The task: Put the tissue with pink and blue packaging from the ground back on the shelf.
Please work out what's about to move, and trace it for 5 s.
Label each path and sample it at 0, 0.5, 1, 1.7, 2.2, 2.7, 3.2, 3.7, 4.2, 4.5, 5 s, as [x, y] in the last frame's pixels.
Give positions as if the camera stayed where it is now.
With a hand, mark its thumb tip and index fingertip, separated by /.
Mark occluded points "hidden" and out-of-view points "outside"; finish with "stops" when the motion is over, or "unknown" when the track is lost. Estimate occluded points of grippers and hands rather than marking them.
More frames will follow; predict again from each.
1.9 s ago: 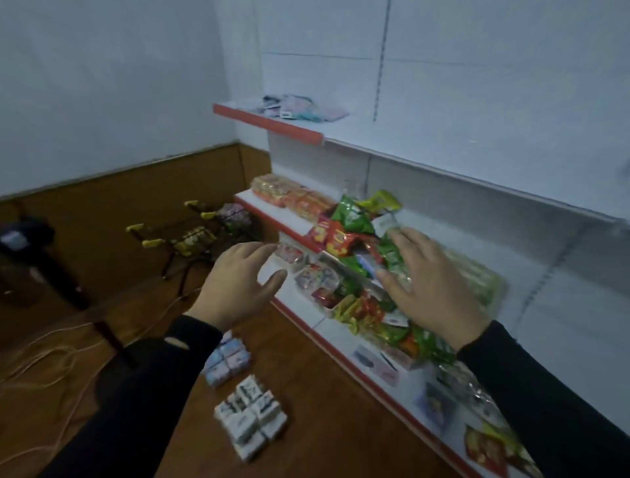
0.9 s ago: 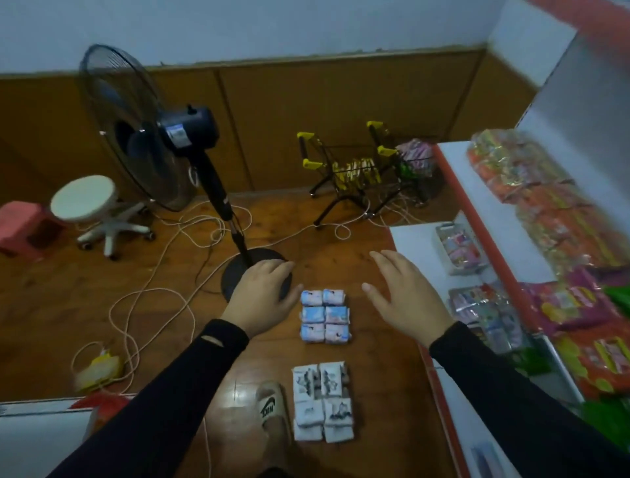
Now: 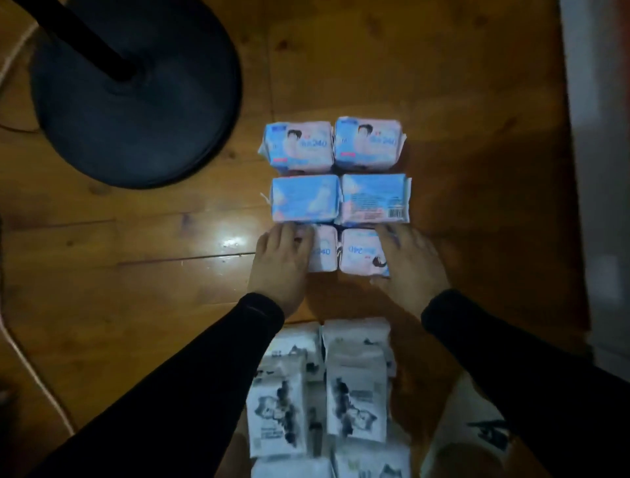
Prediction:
pink and blue tissue pack: [309, 248] [383, 97] hidden hidden hidden hidden hidden hidden hidden hidden hidden
pink and blue tissue pack: [369, 251] outside hidden hidden hidden hidden hidden hidden hidden hidden hidden
left hand: [300, 278]/[302, 237] [305, 205]/[349, 2] unknown
right hand: [371, 281]/[379, 227] outside unknown

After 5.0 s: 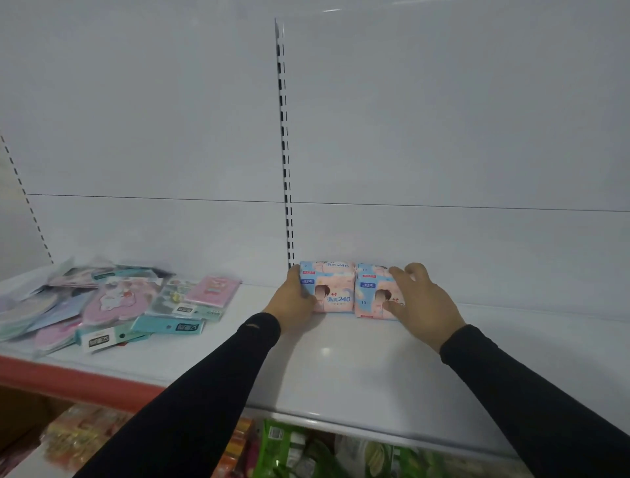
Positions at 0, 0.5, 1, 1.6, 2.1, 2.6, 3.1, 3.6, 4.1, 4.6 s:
pink and blue tissue pack: [381, 292] [380, 285] [386, 277] stops
pink and blue tissue pack: hidden hidden hidden outside outside outside outside outside [315, 368] [319, 356]
pink and blue tissue pack: hidden hidden hidden outside outside outside outside outside [399, 386] [413, 355]
left hand: [316, 295]/[306, 268] [321, 290]/[300, 256] [247, 305]/[243, 279] unknown
right hand: [385, 295]/[392, 267] [380, 295]/[390, 263] [328, 305]/[337, 268] outside outside outside outside outside [388, 402]/[395, 313] [401, 331]/[396, 307]

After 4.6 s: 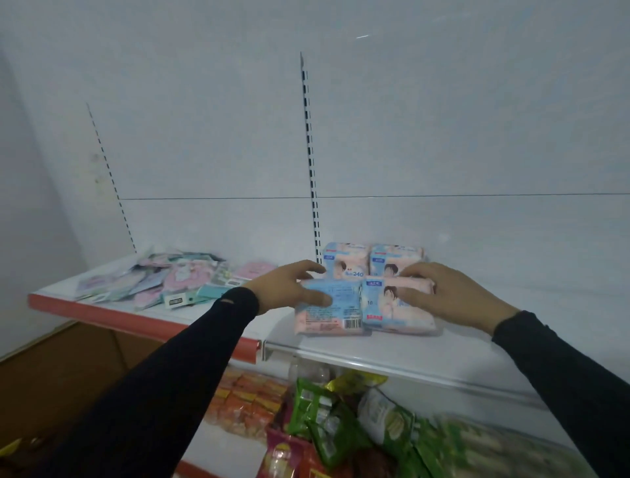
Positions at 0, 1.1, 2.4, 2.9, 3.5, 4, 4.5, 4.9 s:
pink and blue tissue pack: [330, 306] [324, 290] [341, 280] [336, 268] stops
pink and blue tissue pack: [399, 304] [388, 294] [390, 281] [392, 272] stops
left hand: [331, 297]/[328, 272] [309, 276]/[310, 280] [340, 287]/[339, 252] [172, 356]/[171, 325] outside outside outside outside
right hand: [395, 291]/[395, 275] [388, 303]/[394, 267] [380, 292]/[391, 260] [227, 365]/[236, 330] outside outside outside outside

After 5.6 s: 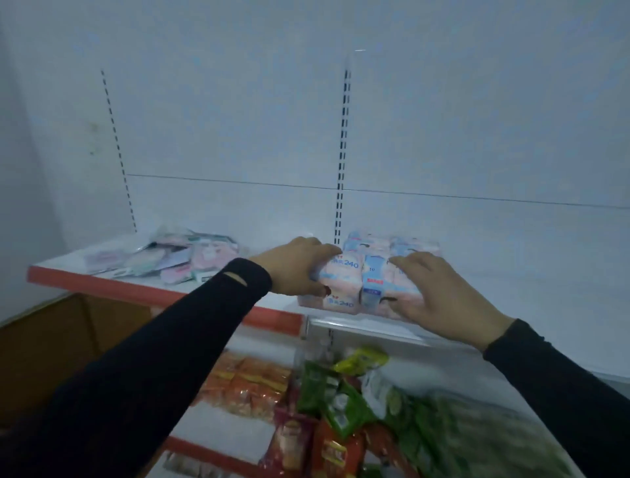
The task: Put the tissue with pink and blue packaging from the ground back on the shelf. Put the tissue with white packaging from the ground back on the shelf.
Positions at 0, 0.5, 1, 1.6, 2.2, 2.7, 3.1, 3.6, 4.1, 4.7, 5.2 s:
pink and blue tissue pack: [335, 282] [366, 285] [369, 280] hidden hidden hidden hidden hidden hidden [367, 280] [367, 280]
pink and blue tissue pack: [390, 287] [417, 289] [421, 282] hidden hidden hidden hidden hidden hidden [425, 287] [425, 287]
white tissue pack: outside outside outside outside outside outside outside outside outside [368, 406] [580, 310]
white tissue pack: outside outside outside outside outside outside outside outside outside [514, 399] outside
left hand: [327, 289]/[340, 247] [359, 290]/[370, 256] [358, 286]/[364, 248] outside outside outside outside outside outside [384, 459]/[354, 362] [600, 333]/[572, 281]
right hand: [391, 303]/[390, 258] [417, 303]/[415, 262] [402, 294]/[403, 259] outside/[172, 439] outside outside outside outside outside [542, 457]/[535, 354] outside

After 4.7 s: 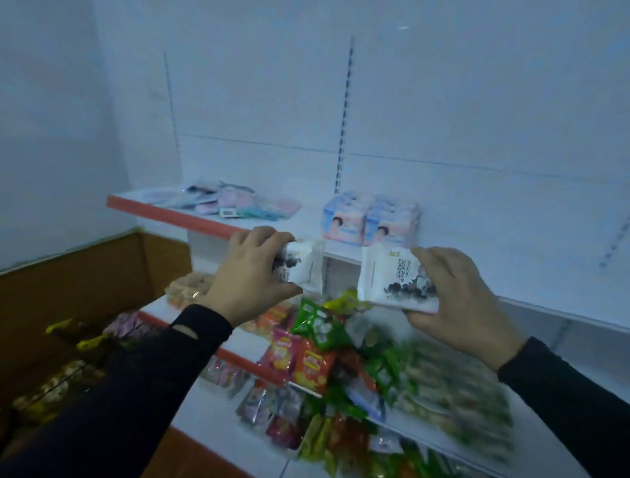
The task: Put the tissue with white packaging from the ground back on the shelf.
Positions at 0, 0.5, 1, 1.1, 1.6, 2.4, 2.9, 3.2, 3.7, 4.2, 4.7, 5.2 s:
white tissue pack: [298, 265] [496, 246] [490, 254] [490, 251] [487, 240] [495, 229] [489, 239] [492, 233] [483, 229] stops
white tissue pack: [398, 279] [574, 254] [570, 266] [559, 262] [547, 257] [558, 252] [545, 248] [538, 242] [525, 237] [530, 233] stops
left hand: [300, 289]/[292, 238] [500, 263]/[491, 225] [478, 261]/[479, 232] [482, 260]/[479, 231] [480, 247]/[474, 207] [496, 238]/[493, 194] [483, 245]/[479, 221] [482, 235]/[480, 212] [473, 228]/[474, 211] [476, 213]/[471, 199] [375, 304]/[351, 288] outside
right hand: [407, 313]/[415, 250] [584, 286]/[597, 234] [562, 269]/[562, 243] [552, 270]/[558, 243] [544, 267]/[555, 236] [555, 262]/[563, 235] [544, 259]/[550, 232] [534, 253]/[544, 227] [519, 248]/[531, 221] [526, 233]/[533, 213] [441, 294]/[427, 267] outside

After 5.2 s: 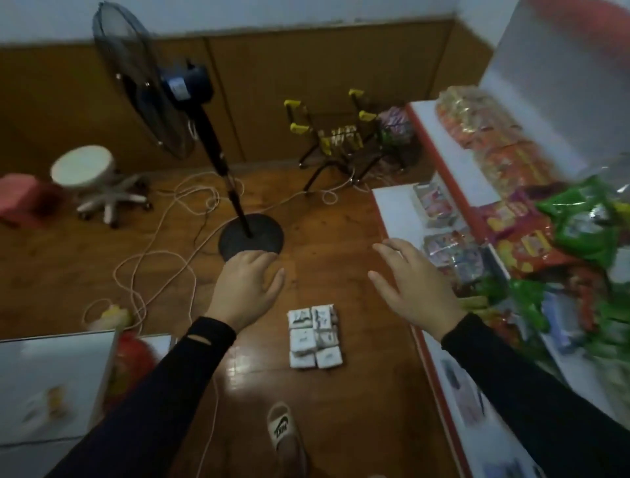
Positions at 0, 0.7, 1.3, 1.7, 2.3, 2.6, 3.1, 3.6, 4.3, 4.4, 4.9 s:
white tissue pack: [300, 317] [300, 317] [302, 318] [300, 268] [465, 60] outside hidden outside outside outside hidden
white tissue pack: [323, 317] [323, 317] [322, 312] [333, 273] [568, 104] outside hidden hidden hidden hidden hidden
left hand: [284, 269]/[275, 259] [295, 322]/[291, 315] [306, 321]/[300, 310] [302, 278]/[297, 258] [454, 100]/[475, 33] outside unknown
right hand: [371, 271]/[376, 244] [322, 312]/[329, 308] [318, 315]/[326, 310] [332, 282]/[338, 265] [548, 149]/[614, 79] unknown

